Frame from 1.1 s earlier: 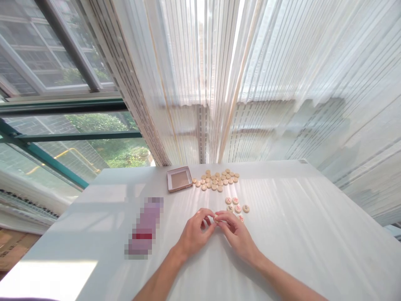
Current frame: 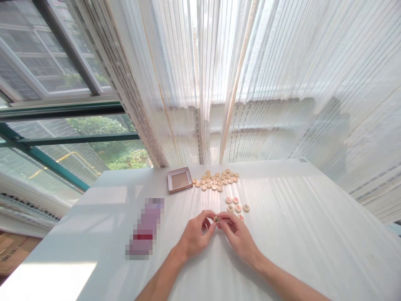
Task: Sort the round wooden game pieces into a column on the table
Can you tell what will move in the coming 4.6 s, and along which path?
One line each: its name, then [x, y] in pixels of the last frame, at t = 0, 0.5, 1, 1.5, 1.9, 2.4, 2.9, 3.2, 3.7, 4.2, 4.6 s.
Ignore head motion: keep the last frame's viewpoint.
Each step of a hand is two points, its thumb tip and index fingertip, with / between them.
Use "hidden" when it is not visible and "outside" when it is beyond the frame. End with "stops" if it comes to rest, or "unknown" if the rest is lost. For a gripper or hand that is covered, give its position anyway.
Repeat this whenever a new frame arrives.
round wooden game piece with black character: [216, 219] [218, 220] [216, 222] [218, 221] [218, 221] [219, 221] [220, 223] [221, 225] [220, 223] [220, 221] [228, 212]
left hand: [215, 224]/[217, 218] [216, 223]/[217, 219] [214, 219]/[214, 220] [216, 222]/[218, 219] [216, 224]/[217, 218] [218, 226]/[219, 218] [219, 228]/[220, 220] [220, 232]/[222, 223] [219, 228]/[221, 220] [220, 211]/[221, 221] [232, 216]/[228, 213]
right hand: [220, 219]/[216, 218] [219, 221]/[217, 218] [217, 226]/[219, 224] [219, 224]/[218, 222] [220, 224]/[219, 221] [222, 225]/[219, 221] [222, 222]/[219, 221] [220, 224]/[222, 227] [222, 223]/[219, 223] [223, 222]/[219, 221] [231, 214]/[228, 212]

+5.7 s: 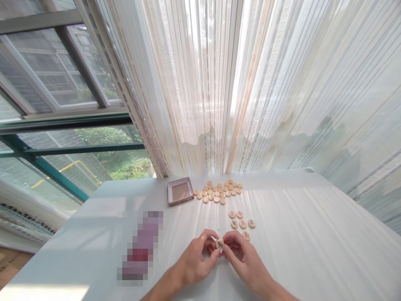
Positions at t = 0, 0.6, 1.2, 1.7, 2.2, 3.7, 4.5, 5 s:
round wooden game piece with black character: [220, 244] [222, 244] [222, 249] [220, 243] [219, 244] [219, 245] [220, 251] [241, 223]
left hand: [220, 250]/[220, 240] [221, 251]/[223, 241] [222, 256]/[224, 248] [220, 248]/[220, 239] [219, 246]/[219, 242] [221, 254]/[220, 243] [221, 260]/[222, 249] [219, 257]/[221, 253]
right hand: [223, 244]/[222, 246] [222, 246]/[222, 245] [222, 242]/[225, 250] [225, 243]/[222, 244] [222, 246]/[220, 245] [222, 247]/[221, 247] [222, 247]/[221, 249] [245, 223]/[241, 218]

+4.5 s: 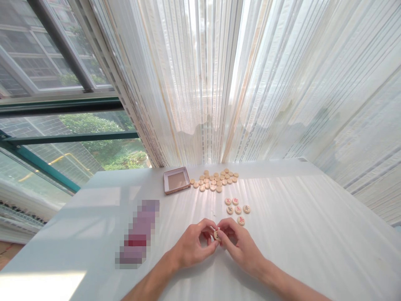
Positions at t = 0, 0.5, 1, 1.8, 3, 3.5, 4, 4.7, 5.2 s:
round wooden game piece with black character: [216, 234] [237, 208] [231, 190] [227, 193] stops
round wooden game piece with red character: [219, 189] [219, 189] [219, 189] [219, 189] [212, 220] [214, 225] [213, 223] [213, 224] [214, 226]
left hand: [216, 243]/[218, 233] [215, 240]/[217, 237] [215, 238]/[217, 236] [213, 237]/[217, 236] [208, 219]/[209, 219] [213, 227]/[214, 226] [213, 224]/[213, 222] [214, 225]/[215, 226] [211, 222]/[213, 223]
right hand: [218, 231]/[217, 233] [241, 208]/[237, 204] [232, 187]/[231, 189] [228, 184]/[227, 189] [212, 226]/[211, 223] [214, 228]/[212, 226] [216, 223]/[212, 220] [216, 222]/[212, 225] [215, 228]/[211, 225]

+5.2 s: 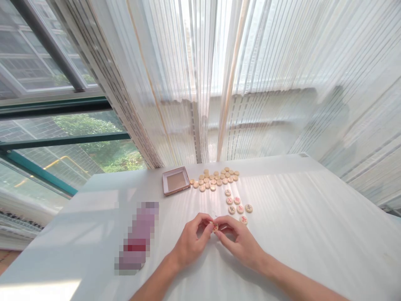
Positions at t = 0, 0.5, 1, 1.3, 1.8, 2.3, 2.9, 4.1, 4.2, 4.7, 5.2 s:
left hand: [213, 224]/[214, 225] [214, 226]/[213, 223] [215, 227]/[215, 220] [217, 227]/[216, 221] [217, 231]/[217, 223] [218, 234]/[219, 228] [216, 229]/[216, 222] [214, 224]/[210, 230] [212, 223]/[211, 229] [211, 225]/[213, 223] [215, 230]/[214, 224]

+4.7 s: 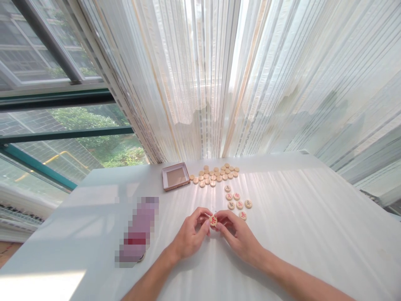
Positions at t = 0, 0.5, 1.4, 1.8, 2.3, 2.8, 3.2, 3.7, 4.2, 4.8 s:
left hand: [211, 220]/[212, 218] [214, 225]/[213, 219] [216, 232]/[217, 222] [218, 233]/[218, 226] [216, 228]/[216, 220] [213, 223]/[214, 219] [215, 225]/[214, 221] [213, 220]/[211, 224] [211, 220]/[212, 221] [216, 227]/[214, 220]
right hand: [217, 223]/[213, 221] [220, 220]/[215, 219] [215, 224]/[217, 225] [216, 222]/[219, 227] [219, 222]/[216, 222] [217, 222]/[215, 223] [217, 223]/[215, 224] [216, 226]/[214, 227] [217, 222]/[216, 220] [219, 222]/[215, 222]

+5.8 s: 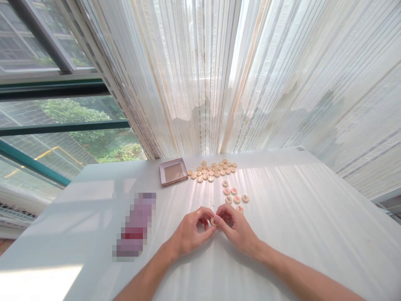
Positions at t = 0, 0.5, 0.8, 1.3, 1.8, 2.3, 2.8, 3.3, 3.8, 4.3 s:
round wooden game piece with red character: [214, 221] [224, 203] [237, 189] [229, 210] stops
left hand: [214, 227]/[215, 220] [211, 221]/[212, 215] [210, 219]/[211, 216] [210, 220]/[213, 217] [211, 219]/[213, 217] [215, 214]/[218, 211] [225, 203]/[229, 198] [217, 202]/[234, 195] [217, 202]/[233, 196] [217, 200]/[229, 184]
right hand: [215, 216]/[217, 221] [227, 204]/[222, 204] [240, 188]/[237, 189] [230, 211]/[230, 215] [233, 214]/[231, 215] [244, 196]/[239, 193] [243, 202]/[239, 189] [244, 196]/[235, 189] stops

